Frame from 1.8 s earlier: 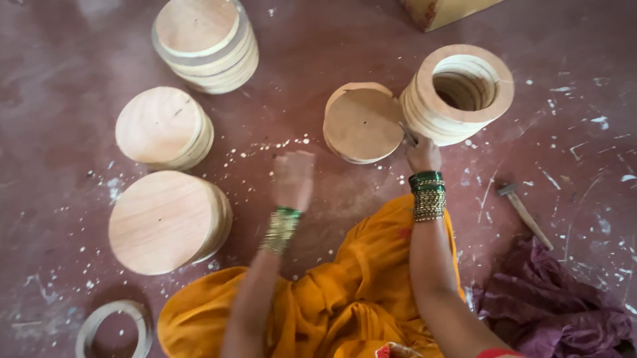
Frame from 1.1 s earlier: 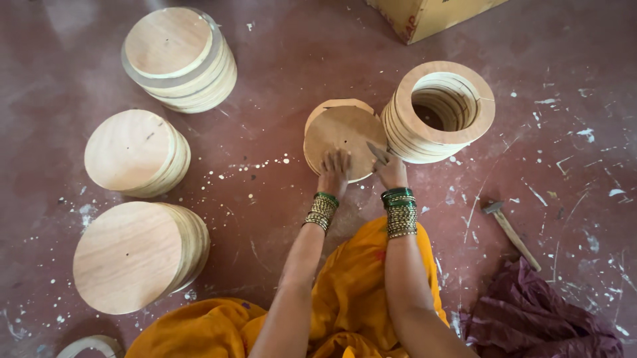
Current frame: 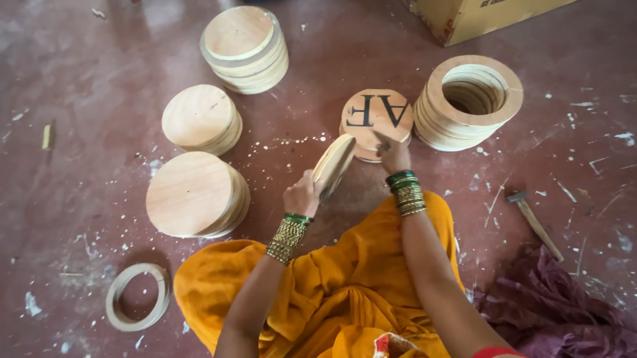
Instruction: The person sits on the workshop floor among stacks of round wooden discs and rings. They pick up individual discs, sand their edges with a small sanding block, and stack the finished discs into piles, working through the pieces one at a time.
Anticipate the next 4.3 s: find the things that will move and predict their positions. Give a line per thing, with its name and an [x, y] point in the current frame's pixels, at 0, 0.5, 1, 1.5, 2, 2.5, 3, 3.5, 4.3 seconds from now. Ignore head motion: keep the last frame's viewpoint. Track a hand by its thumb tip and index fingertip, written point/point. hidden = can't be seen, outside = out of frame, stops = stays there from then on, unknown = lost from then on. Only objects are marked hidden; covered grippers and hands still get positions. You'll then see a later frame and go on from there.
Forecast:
plain brown wooden disc: [334, 167] [321, 178] [326, 181] [317, 192] [316, 191] [314, 194] [318, 191] [323, 191] [318, 191]
small green sanding pad: [381, 139] [315, 169] [354, 156] [345, 167] [347, 169] [335, 163] [340, 162] [351, 175] [347, 177]
left hand: [322, 178]/[313, 174] [306, 188]/[300, 176] [311, 198]/[306, 184] [307, 203]/[297, 191] [307, 208]/[299, 186] [307, 206]/[298, 190] stops
right hand: [378, 144]/[376, 134] [332, 177]/[313, 157] [352, 162]/[348, 152] [348, 171]/[336, 155] [340, 172]/[332, 162] [338, 172]/[327, 155] [340, 171]/[331, 151] [348, 170]/[341, 166] [346, 171]/[338, 164]

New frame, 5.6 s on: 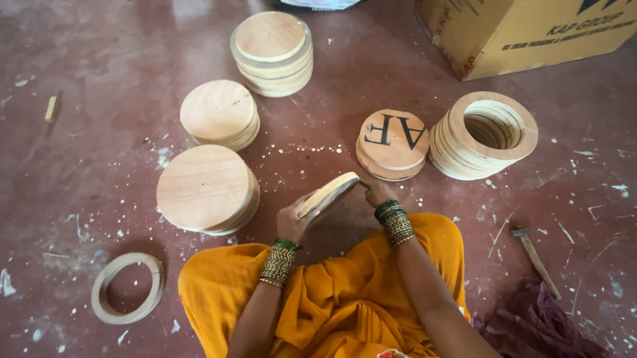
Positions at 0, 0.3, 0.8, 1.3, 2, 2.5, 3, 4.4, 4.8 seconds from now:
plain brown wooden disc: [327, 197] [288, 157] [179, 177] [200, 177] [200, 185] stops
small green sanding pad: [364, 184] [372, 178] [371, 179] [369, 178] [365, 178] [364, 179] [364, 182] [400, 168] [413, 167]
left hand: [319, 209]/[314, 188] [284, 189]/[287, 176] [192, 186]/[196, 170] [224, 176]/[230, 161] [239, 216]/[211, 175] [244, 211]/[210, 171] [252, 206]/[212, 170] [242, 206]/[208, 168] [244, 210]/[212, 177]
right hand: [367, 190]/[355, 176] [377, 185]/[364, 172] [374, 186]/[362, 174] [374, 185]/[362, 173] [368, 184]/[358, 173] [368, 187]/[357, 174] [370, 189]/[357, 176] [399, 176]/[398, 163] [412, 175]/[410, 159]

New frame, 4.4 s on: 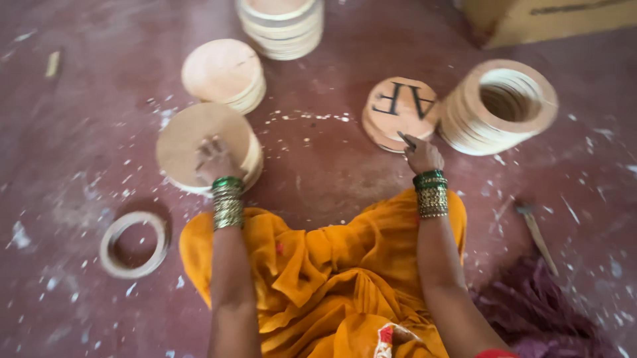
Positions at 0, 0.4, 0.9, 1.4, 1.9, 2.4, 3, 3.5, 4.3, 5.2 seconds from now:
wooden disc marked AF: [403, 108] [403, 108] [403, 108] [403, 111] [400, 115] [381, 123] [364, 137] [365, 133] [324, 152] [334, 161]
small green sanding pad: [406, 139] [420, 139] [420, 127] [418, 112] [422, 99] [395, 106] [396, 120] [416, 116] [317, 153] [326, 157]
left hand: [245, 171]/[211, 132] [247, 175]/[215, 141] [252, 174]/[222, 146] [252, 173]/[222, 147] [252, 174]/[224, 146] [257, 172]/[230, 142] [332, 187]/[332, 157] [353, 186]/[352, 152] [319, 168]/[311, 151] [321, 183]/[324, 163]
right hand: [405, 147]/[405, 134] [418, 148]/[417, 131] [414, 139]/[430, 119] [416, 125]/[428, 100] [422, 109]/[437, 85] [401, 114]/[403, 90] [390, 127]/[399, 103] [407, 106]/[407, 106] [329, 165]/[316, 141] [334, 171]/[321, 145]

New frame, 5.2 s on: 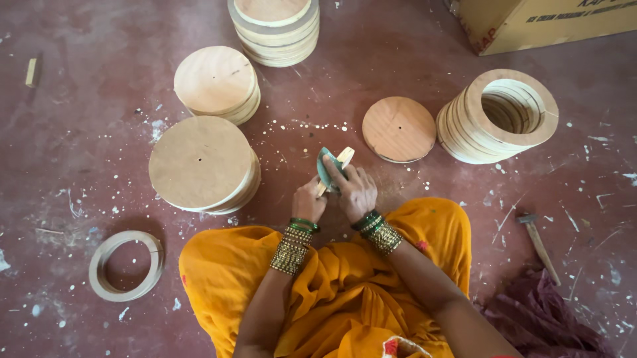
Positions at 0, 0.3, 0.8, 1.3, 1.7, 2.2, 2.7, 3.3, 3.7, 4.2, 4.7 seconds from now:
wooden disc marked AF: [334, 172] [319, 180] [335, 174] [338, 178] [337, 191] [339, 188] [331, 178] [337, 179] [338, 179] [338, 179] [332, 173]
small green sanding pad: [328, 170] [315, 187] [343, 170] [353, 168] [362, 160] [375, 170] [353, 159] [345, 169] [362, 152] [368, 159] [344, 164]
left hand: [321, 195]/[324, 174] [313, 186]/[309, 177] [328, 195]/[326, 170] [330, 198]/[331, 172] [335, 202]/[341, 177] [337, 202]/[340, 178] [328, 199]/[324, 172] [334, 198]/[329, 173] [334, 198]/[330, 173] [332, 199]/[328, 173] [331, 189]/[322, 160]
right hand: [337, 184]/[324, 158] [325, 196]/[313, 176] [348, 185]/[341, 160] [360, 177]/[350, 157] [362, 177]/[355, 156] [377, 176]/[364, 152] [364, 174]/[351, 152] [348, 185]/[340, 160] [367, 161]/[356, 140] [368, 168]/[359, 149] [355, 174]/[340, 153]

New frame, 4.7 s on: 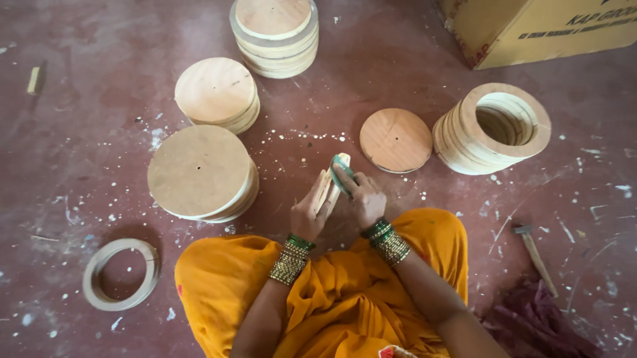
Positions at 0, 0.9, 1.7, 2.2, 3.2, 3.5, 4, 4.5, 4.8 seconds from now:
wooden disc marked AF: [329, 183] [342, 186] [317, 184] [321, 190] [330, 187] [325, 192] [330, 191] [339, 194] [348, 192]
small green sanding pad: [341, 174] [369, 164] [320, 194] [337, 166] [343, 167] [344, 163] [345, 163] [363, 171] [369, 165]
left hand: [328, 199]/[319, 170] [330, 199]/[325, 179] [326, 216]/[309, 174] [314, 205]/[308, 181] [326, 205]/[318, 183] [319, 205]/[311, 184] [325, 206]/[320, 183] [330, 208]/[330, 185] [342, 210]/[343, 185]
right hand: [352, 184]/[338, 163] [377, 176]/[365, 159] [323, 202]/[320, 172] [340, 180]/[341, 154] [347, 183]/[341, 162] [344, 181]/[340, 158] [354, 183]/[344, 159] [375, 182]/[357, 162] [383, 177]/[362, 162]

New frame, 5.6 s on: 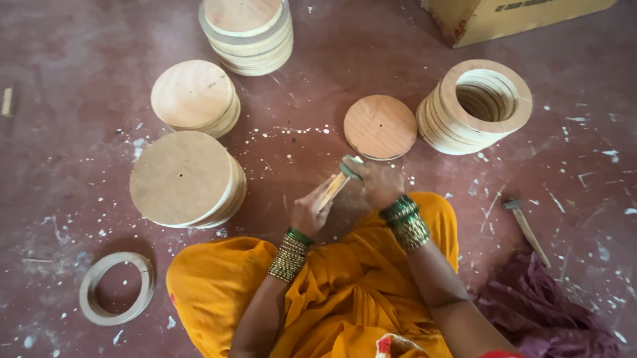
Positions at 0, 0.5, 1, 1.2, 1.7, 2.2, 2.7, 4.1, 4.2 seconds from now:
wooden disc marked AF: [335, 186] [336, 192] [332, 189] [329, 193] [321, 191] [323, 193] [330, 191] [319, 178] [321, 178]
small green sanding pad: [350, 169] [351, 172] [357, 165] [352, 169] [339, 171] [344, 171] [354, 170] [331, 149] [332, 149]
left hand: [330, 201]/[331, 177] [329, 208]/[334, 186] [317, 207]/[317, 185] [319, 205]/[317, 187] [317, 202]/[313, 184] [318, 205]/[315, 187] [320, 205]/[318, 187] [314, 194]/[306, 175] [318, 194]/[311, 174]
right hand: [365, 186]/[345, 162] [368, 183]/[351, 163] [366, 180]/[348, 156] [359, 187]/[339, 160] [349, 184]/[333, 164] [357, 187]/[341, 165] [364, 182]/[347, 164] [331, 163]/[336, 133] [331, 163]/[338, 133]

